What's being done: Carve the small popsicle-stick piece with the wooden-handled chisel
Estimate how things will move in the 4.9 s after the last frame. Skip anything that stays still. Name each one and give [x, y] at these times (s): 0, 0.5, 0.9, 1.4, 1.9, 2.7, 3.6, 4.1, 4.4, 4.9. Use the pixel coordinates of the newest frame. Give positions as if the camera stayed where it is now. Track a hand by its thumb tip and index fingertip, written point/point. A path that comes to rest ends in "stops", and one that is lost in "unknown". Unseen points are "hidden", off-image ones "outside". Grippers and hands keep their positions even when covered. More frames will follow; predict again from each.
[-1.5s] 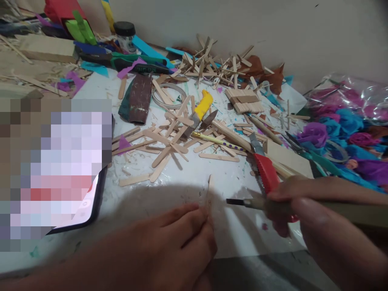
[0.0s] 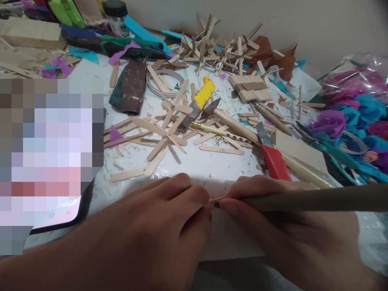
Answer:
wooden-handled chisel: [306, 200] [298, 197] [295, 206] [296, 175] [301, 182] [288, 171] [302, 181] [308, 187] [293, 178] [275, 172]
left hand: [196, 218]/[205, 231] [193, 211]/[204, 228] [196, 210]/[203, 230] [192, 214]/[202, 226] [197, 220]/[201, 228] [198, 222]/[203, 229] [199, 217]/[202, 229] [195, 221]/[203, 227] stops
right hand: [220, 194]/[226, 207] [217, 195]/[226, 215] [211, 197]/[223, 222] [207, 189]/[220, 214] [206, 189]/[224, 218] [214, 179]/[227, 208] [216, 188]/[218, 215] [210, 189]/[216, 214] [207, 190]/[221, 221] [211, 185]/[228, 219]

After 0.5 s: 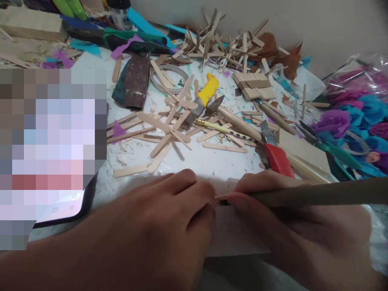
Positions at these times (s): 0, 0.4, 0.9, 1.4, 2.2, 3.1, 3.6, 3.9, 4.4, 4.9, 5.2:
wooden-handled chisel: [306, 195] [304, 204] [305, 173] [310, 180] [296, 169] [311, 179] [317, 185] [301, 176] [282, 170] [290, 180] [283, 165]
small popsicle-stick piece: [219, 197] [215, 200] [214, 199] [216, 199] [219, 200] [217, 198] [217, 199] [217, 200] [217, 200] [209, 200] [221, 205]
left hand: [197, 208]/[207, 225] [200, 207]/[206, 227] [196, 211]/[205, 223] [201, 217]/[205, 225] [203, 219]/[206, 226] [204, 214]/[206, 226] [199, 217]/[206, 224] [197, 218]/[202, 229] [199, 219]/[205, 222] [193, 215]/[203, 226] [195, 209]/[202, 220]
right hand: [221, 193]/[231, 212] [215, 194]/[228, 220] [212, 186]/[224, 211] [211, 186]/[229, 216] [219, 176]/[231, 205] [220, 185]/[222, 212] [214, 186]/[220, 211] [212, 188]/[225, 218] [216, 182]/[233, 216] [212, 190]/[224, 219] [218, 177]/[238, 205]

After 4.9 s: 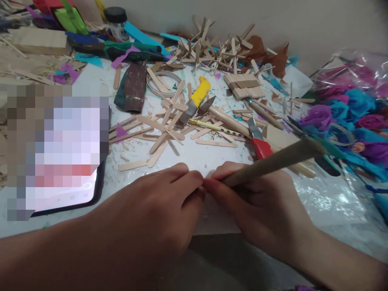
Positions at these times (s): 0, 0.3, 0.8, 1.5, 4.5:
wooden-handled chisel: [266, 166] [259, 153] [314, 156] [278, 158] [268, 197]
small popsicle-stick piece: [202, 188] [211, 190] [214, 183] [211, 190] [204, 190]
left hand: [187, 200]/[197, 210] [189, 194]/[197, 206] [190, 178]/[195, 197] [173, 193]/[190, 206] [174, 187]/[186, 208]
right hand: [203, 179]/[214, 203] [207, 166]/[225, 190] [228, 162]/[232, 182] [213, 169]/[223, 180] [223, 195]/[219, 200]

